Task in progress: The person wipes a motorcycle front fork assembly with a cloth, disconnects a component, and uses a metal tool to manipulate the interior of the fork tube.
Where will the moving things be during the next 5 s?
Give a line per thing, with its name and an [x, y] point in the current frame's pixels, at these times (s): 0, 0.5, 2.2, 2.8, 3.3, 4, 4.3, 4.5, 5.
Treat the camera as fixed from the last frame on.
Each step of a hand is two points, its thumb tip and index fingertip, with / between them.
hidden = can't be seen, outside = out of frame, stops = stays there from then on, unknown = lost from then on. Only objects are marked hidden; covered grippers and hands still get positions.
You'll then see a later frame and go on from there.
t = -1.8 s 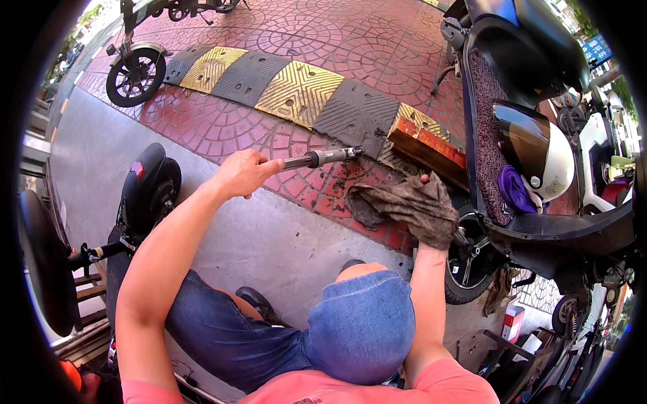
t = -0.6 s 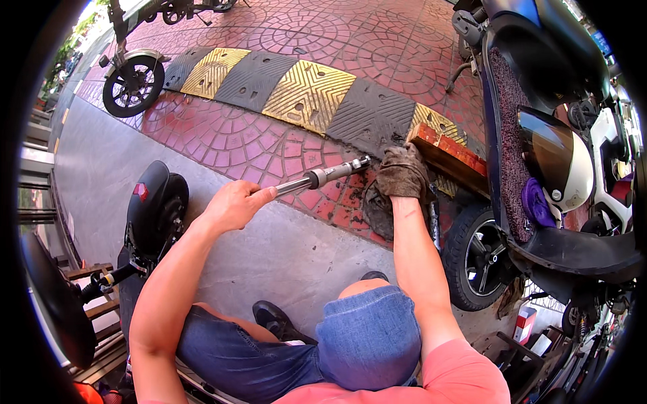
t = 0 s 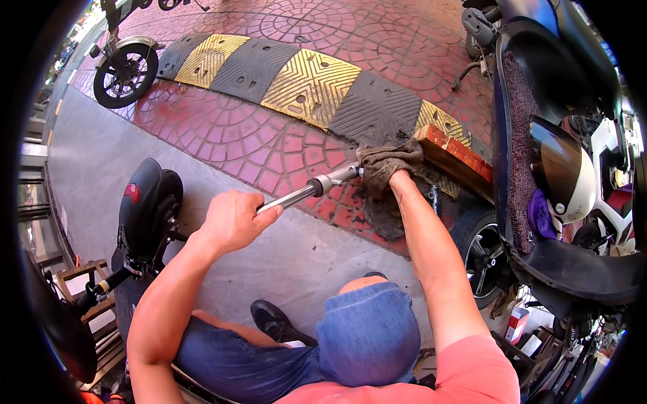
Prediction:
silver motorcycle fork leg: [315, 187] [309, 189] [322, 195] [329, 210] [335, 221] [320, 199] [334, 194] [322, 197] [320, 198]
dirty brown cloth: [384, 180] [391, 189] [389, 187] [390, 207] [386, 217] [415, 184] [426, 186] [379, 193] [376, 193]
left hand: [278, 208]/[251, 218] [271, 193]/[243, 207] [282, 205]/[255, 200] [296, 232]/[273, 218] [302, 250]/[278, 237] [283, 221]/[257, 222] [288, 217]/[261, 218] [283, 223]/[254, 223] [281, 226]/[253, 230]
right hand: [368, 161]/[367, 150] [368, 183]/[369, 169] [370, 177]/[369, 159] [361, 201]/[368, 183] [356, 213]/[361, 200] [468, 167]/[451, 148] [425, 169]/[420, 160] [364, 178]/[364, 174] [364, 177]/[362, 179]

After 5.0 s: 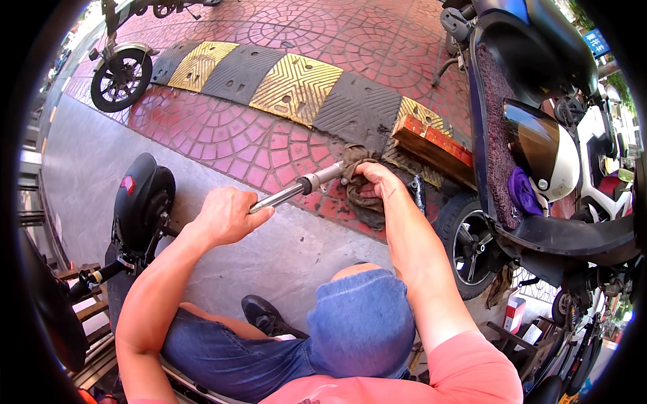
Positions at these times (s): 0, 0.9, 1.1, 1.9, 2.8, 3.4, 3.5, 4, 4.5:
silver motorcycle fork leg: [304, 185] [306, 185] [307, 182] [299, 183] [300, 172] [284, 180] [277, 182] [277, 188] [268, 180]
dirty brown cloth: [361, 186] [362, 186] [363, 184] [380, 179] [378, 180] [373, 174] [362, 177] [354, 176] [357, 168]
left hand: [268, 212]/[242, 217] [274, 212]/[249, 221] [276, 208]/[252, 221] [265, 206]/[241, 217] [242, 179]/[227, 205] [231, 193]/[234, 219] [234, 192]/[234, 223] [244, 204]/[226, 237] [227, 189]/[211, 221]
right hand: [348, 170]/[347, 174] [352, 165]/[347, 170] [352, 158]/[356, 165] [393, 158]/[382, 156] [375, 154]/[364, 155] [328, 155]/[333, 149] [324, 151]/[328, 147] [349, 144]/[356, 143] [359, 137]/[359, 136]

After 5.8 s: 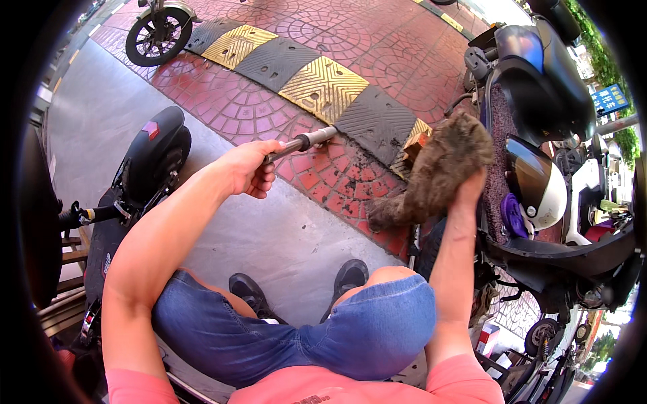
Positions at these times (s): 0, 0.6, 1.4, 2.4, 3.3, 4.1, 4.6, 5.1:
silver motorcycle fork leg: [302, 142] [282, 143] [279, 140] [282, 138] [286, 136] [283, 137] [288, 140] [281, 137]
dirty brown cloth: [440, 169] [393, 179] [445, 125] [388, 107] [391, 102] [395, 300] [384, 286] [403, 70]
left hand: [283, 143]/[267, 163] [267, 146]/[253, 166] [264, 135]/[249, 154] [259, 144]/[245, 165] [267, 147]/[253, 169] [253, 147]/[234, 169] [262, 149]/[242, 169] [260, 152]/[241, 168]
right hand: [462, 156]/[451, 147] [422, 148]/[426, 145] [506, 107]/[494, 94] [387, 110]/[399, 106] [399, 92]/[408, 94] [400, 312]/[410, 312] [375, 284]/[385, 287] [420, 60]/[423, 61]

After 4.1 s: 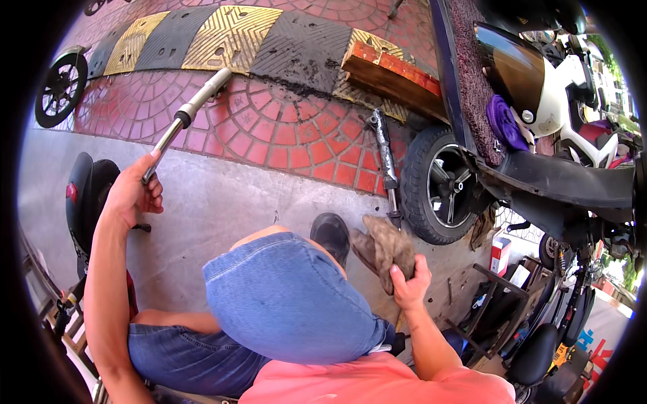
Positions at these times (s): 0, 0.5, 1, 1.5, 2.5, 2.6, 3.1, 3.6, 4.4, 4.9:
silver motorcycle fork leg: [183, 118] [188, 118] [178, 121] [173, 122] [162, 145] [159, 143] [165, 140] [174, 105] [176, 130] [181, 160]
dirty brown cloth: [384, 250] [372, 228] outside [334, 49] [209, 144] [207, 144] [240, 114] [234, 116] [364, 64] [294, 114]
left hand: [155, 148]/[149, 181] [164, 145]/[155, 178] [165, 148]/[155, 176] [166, 130]/[158, 163] [133, 136]/[136, 169] [130, 135]/[133, 170] [137, 131]/[132, 166] [163, 94]/[147, 119] [127, 108]/[117, 148] [131, 178]/[127, 205]
right hand: [394, 264]/[405, 260] [361, 229]/[374, 229] outside outside/[377, 1] [197, 127]/[198, 114] [195, 123]/[200, 112] [242, 69]/[234, 66] [222, 82]/[217, 80] [410, 46]/[392, 19] [288, 107]/[285, 94]

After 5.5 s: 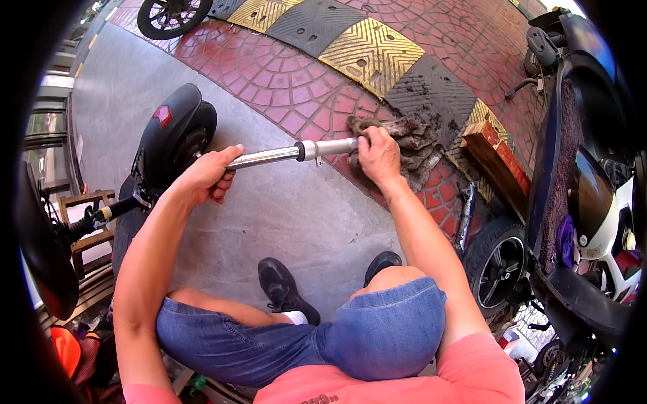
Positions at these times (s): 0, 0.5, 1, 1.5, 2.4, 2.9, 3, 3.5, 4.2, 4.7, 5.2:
silver motorcycle fork leg: [300, 151] [302, 147] [310, 168] [343, 163] [411, 148] [333, 161] [310, 170] [306, 197] [309, 200] [305, 196] [306, 195]
dirty brown cloth: [402, 144] [395, 152] [388, 146] [403, 157] [424, 180] [414, 185] [413, 184] [416, 185] [416, 183] [422, 172] [395, 153]
left hand: [242, 148]/[222, 173] [246, 141]/[220, 167] [255, 193]/[229, 186] [277, 174]/[251, 154] [390, 137]/[390, 112] [258, 170]/[256, 153] [243, 193]/[239, 177] [266, 233]/[258, 221] [274, 239]/[268, 231] [268, 228]/[261, 220] [264, 221]/[257, 213]
right hand: [361, 137]/[365, 133] [414, 125]/[418, 120] [393, 142]/[395, 140] [429, 157]/[430, 159] [413, 221]/[434, 213] [415, 225]/[431, 222] [416, 223]/[431, 220] [418, 223]/[433, 220] [421, 222]/[434, 220] [446, 180]/[450, 174] [380, 174]/[382, 156]

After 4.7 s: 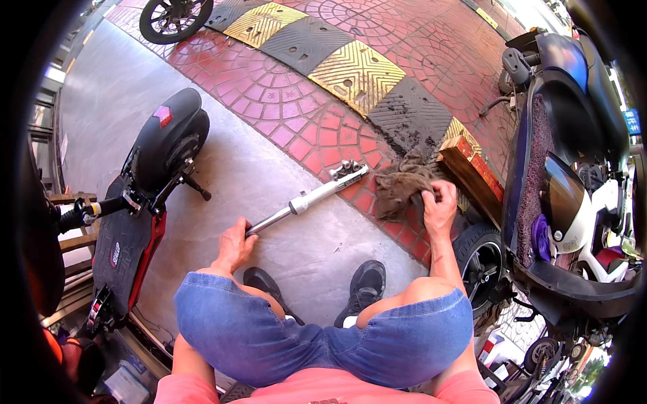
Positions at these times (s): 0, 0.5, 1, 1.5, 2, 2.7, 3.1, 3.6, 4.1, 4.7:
silver motorcycle fork leg: [292, 207] [293, 206] [298, 206] [296, 205] [298, 207] [332, 206] [366, 181] [371, 150] [360, 152] [377, 148]
dirty brown cloth: [404, 185] [379, 168] [396, 168] [368, 172] [380, 160] [433, 184] [433, 180] [410, 196] stops
left hand: [255, 237]/[248, 229] [251, 230]/[245, 222] [256, 231]/[249, 221] [255, 231]/[247, 221] [256, 232]/[248, 221] [281, 225]/[272, 216] [355, 173]/[354, 153] [422, 119]/[404, 96] [396, 108]/[372, 101] [421, 95]/[405, 92]
right hand: [427, 192]/[431, 187] [364, 187]/[366, 170] [393, 179]/[393, 165] [362, 180]/[362, 165] [367, 182]/[371, 172] [440, 197]/[450, 195] [444, 185]/[456, 178] [406, 216]/[414, 204] [401, 217]/[413, 205] [400, 215]/[417, 201]

